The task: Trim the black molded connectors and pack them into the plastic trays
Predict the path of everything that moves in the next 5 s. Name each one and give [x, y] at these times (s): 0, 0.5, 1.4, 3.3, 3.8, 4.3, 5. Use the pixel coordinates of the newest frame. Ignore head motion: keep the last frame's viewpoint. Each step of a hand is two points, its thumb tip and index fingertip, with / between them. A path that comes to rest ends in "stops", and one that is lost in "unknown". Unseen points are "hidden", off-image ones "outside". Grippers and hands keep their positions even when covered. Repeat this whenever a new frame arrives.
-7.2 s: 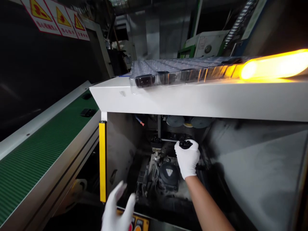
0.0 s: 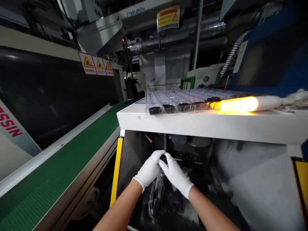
left hand: [159, 163]/[165, 153] [164, 160]/[162, 150] [167, 157]/[162, 153] unknown
right hand: [159, 160]/[159, 156] [166, 155]/[164, 151] [164, 153]/[160, 152] outside unknown

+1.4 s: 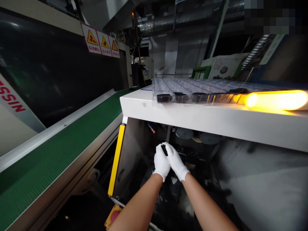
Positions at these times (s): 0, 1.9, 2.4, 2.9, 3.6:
right hand: [167, 145]/[163, 144] outside unknown

